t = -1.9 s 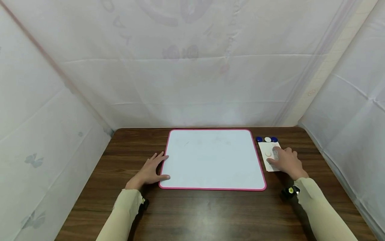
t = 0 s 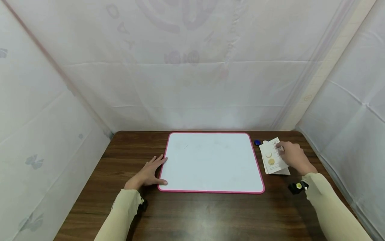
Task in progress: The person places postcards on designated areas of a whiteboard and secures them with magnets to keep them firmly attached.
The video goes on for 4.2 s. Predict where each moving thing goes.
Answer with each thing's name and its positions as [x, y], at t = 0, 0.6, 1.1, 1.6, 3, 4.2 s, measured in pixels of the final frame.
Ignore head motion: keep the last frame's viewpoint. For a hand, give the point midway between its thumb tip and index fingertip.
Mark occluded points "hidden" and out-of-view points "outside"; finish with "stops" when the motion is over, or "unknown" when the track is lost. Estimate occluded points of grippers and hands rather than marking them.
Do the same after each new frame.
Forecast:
cream postcard with gold moon design: [273, 156] [272, 152] [268, 149] [261, 147] [246, 147] [241, 149]
right hand: [275, 150] [274, 147] [269, 144] [262, 142] [246, 142] [238, 148]

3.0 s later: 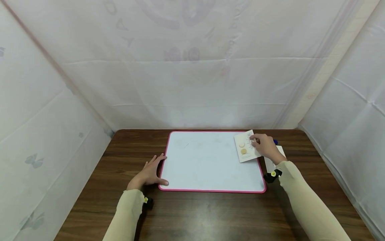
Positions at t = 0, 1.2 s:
right hand: [247, 141] [240, 147]

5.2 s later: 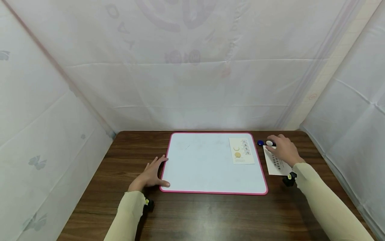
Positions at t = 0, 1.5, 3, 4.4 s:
right hand: [264, 144] [274, 144] [275, 144] [270, 138]

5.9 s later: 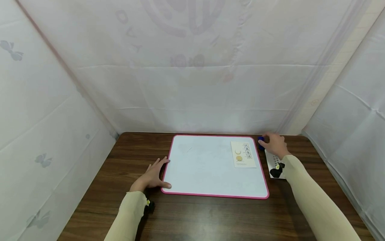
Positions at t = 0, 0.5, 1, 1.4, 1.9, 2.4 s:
round blue magnet: [261, 139] [255, 138] [251, 137] [248, 137] [246, 138] [243, 139]
right hand: [258, 139] [251, 140] [248, 140] [244, 140] [242, 140] [239, 140]

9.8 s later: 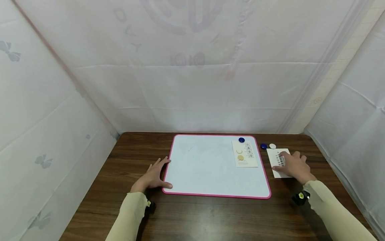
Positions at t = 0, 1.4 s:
right hand: [275, 163] [283, 157]

